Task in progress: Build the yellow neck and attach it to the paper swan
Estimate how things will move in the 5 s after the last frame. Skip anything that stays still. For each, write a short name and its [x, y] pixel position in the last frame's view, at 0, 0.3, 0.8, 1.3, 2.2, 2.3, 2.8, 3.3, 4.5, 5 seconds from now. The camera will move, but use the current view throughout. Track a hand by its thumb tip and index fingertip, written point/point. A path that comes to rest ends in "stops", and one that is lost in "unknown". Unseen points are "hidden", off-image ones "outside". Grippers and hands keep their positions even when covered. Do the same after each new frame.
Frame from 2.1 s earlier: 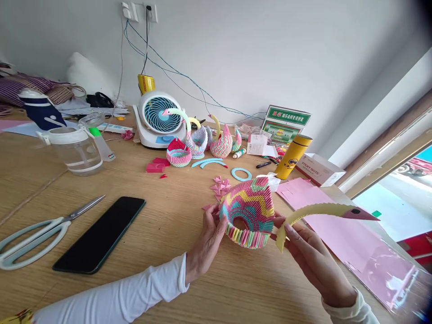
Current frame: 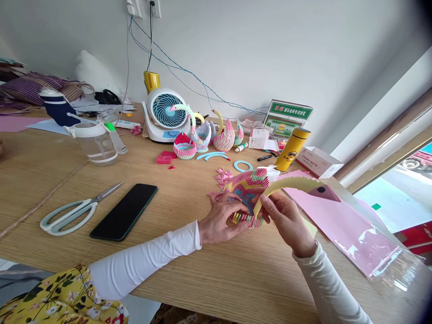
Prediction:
yellow paper swan neck with pink head: [296, 182] [296, 180] [297, 179] [299, 179] [306, 189] [307, 192] [305, 200] hidden [303, 208] [323, 175]
left hand: [250, 226]/[250, 219] [246, 222]/[250, 218] [246, 221]/[253, 218] [247, 221]/[254, 220] [249, 221]/[254, 220] [249, 223]/[254, 221] [250, 222]/[253, 220] [251, 223]/[253, 220] [250, 224]/[253, 219] [264, 205]/[263, 204]
right hand: [261, 197]/[261, 207] [263, 195]/[260, 204] [265, 195]/[261, 206] [266, 195]/[258, 200] [263, 201]/[267, 215] [262, 203]/[265, 215] [259, 204]/[263, 220] unknown

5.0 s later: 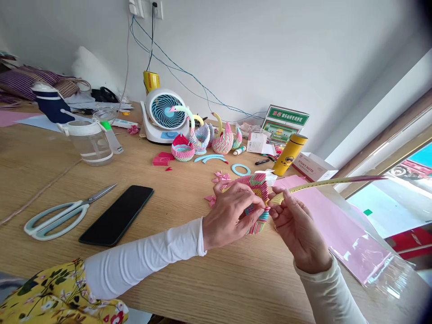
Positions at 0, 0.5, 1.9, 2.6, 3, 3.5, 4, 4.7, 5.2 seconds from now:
yellow paper swan neck with pink head: [322, 183] [326, 188] [321, 188] [321, 189] [320, 189] [321, 191] [322, 193] stops
left hand: [263, 211]/[262, 210] [274, 204]/[275, 204] [273, 205]/[276, 203] [270, 204]/[276, 203] [269, 201]/[271, 205] [268, 202]/[273, 204] [269, 202]/[272, 202] [267, 201]/[268, 205] [266, 202]/[267, 204]
right hand: [284, 191]/[274, 189] [291, 193]/[284, 192] [286, 195]/[278, 194] [282, 199]/[276, 193] [280, 197]/[275, 195] [285, 196]/[280, 196] [283, 196]/[282, 197] [280, 196]/[276, 198] [278, 197]/[276, 196]

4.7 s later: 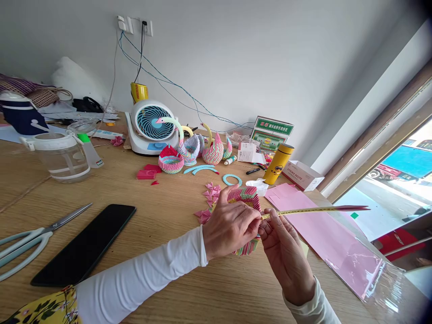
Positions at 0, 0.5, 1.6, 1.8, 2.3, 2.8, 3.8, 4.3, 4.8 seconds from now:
yellow paper swan neck with pink head: [312, 210] [313, 210] [315, 210] [312, 207] [302, 218] [302, 214] [306, 217] [307, 214] [305, 224]
left hand: [259, 218]/[261, 222] [259, 219]/[260, 221] [243, 218]/[249, 216] [237, 240]/[244, 235] [242, 248]/[245, 243] [242, 249]/[244, 244] [247, 249]/[248, 247] [242, 252]/[248, 246] [242, 251]/[246, 245]
right hand: [272, 212]/[269, 213] [271, 213]/[268, 211] [270, 213]/[265, 210] [264, 218]/[259, 210] [253, 229]/[248, 224] [254, 227]/[250, 221] [255, 231]/[261, 237] [257, 227]/[260, 238] [254, 232]/[256, 242]

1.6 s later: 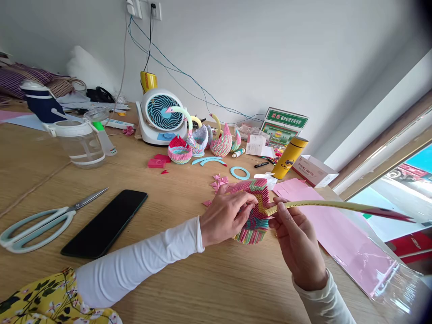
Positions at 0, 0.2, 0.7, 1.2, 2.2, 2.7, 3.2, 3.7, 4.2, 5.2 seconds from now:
yellow paper swan neck with pink head: [331, 203] [327, 201] [316, 211] [316, 207] [320, 210] [321, 208] [317, 218] [311, 224] [301, 228] [292, 225]
left hand: [252, 208]/[259, 207] [246, 228]/[252, 225] [250, 237]/[252, 233] [250, 238]/[252, 234] [254, 238]/[256, 236] [250, 240]/[255, 236] [250, 240]/[254, 235] [250, 240]/[254, 235] [257, 254]/[251, 233] [255, 248]/[248, 228]
right hand: [281, 205]/[275, 201] [274, 209]/[269, 201] [262, 219]/[257, 214] [263, 218]/[259, 212] [264, 222]/[269, 227] [266, 218]/[268, 228] [262, 222]/[264, 232] [261, 225]/[258, 222] [258, 230]/[255, 225] [255, 229]/[252, 223]

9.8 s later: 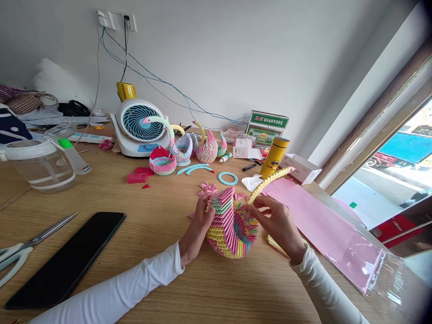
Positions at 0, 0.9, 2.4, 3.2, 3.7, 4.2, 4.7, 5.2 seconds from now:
multicolored paper swan body: [232, 227] [229, 229] [229, 250] stops
yellow paper swan neck with pink head: [269, 181] [268, 184] [265, 186] [259, 190] [256, 189] [255, 188] [252, 186] [251, 185]
right hand: [247, 206]/[249, 208] [246, 209]/[245, 208] [251, 204]/[248, 197] [248, 203]/[244, 204] [244, 203]/[240, 200] [242, 203]/[239, 200] [241, 206]/[237, 197] [237, 212]/[237, 209]

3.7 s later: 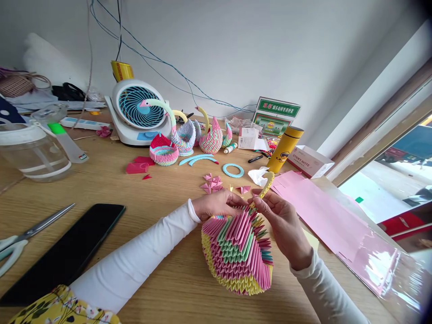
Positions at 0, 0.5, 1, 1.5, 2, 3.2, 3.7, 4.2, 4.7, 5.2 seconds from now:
left hand: [253, 219]/[255, 216] [251, 219]/[256, 215] [248, 217]/[254, 216] [246, 222]/[253, 214] [245, 220]/[249, 211] [244, 221]/[251, 212] [245, 221]/[250, 213] [246, 220]/[246, 208] [244, 220]/[249, 208] [244, 213]/[252, 203]
right hand: [255, 199]/[249, 195] [253, 199]/[249, 195] [251, 202]/[246, 192] [247, 208]/[245, 204] [245, 209]/[244, 205] [247, 210]/[248, 212] [246, 214]/[245, 210] [245, 213]/[244, 210] [245, 215]/[242, 209] [255, 205]/[247, 200]

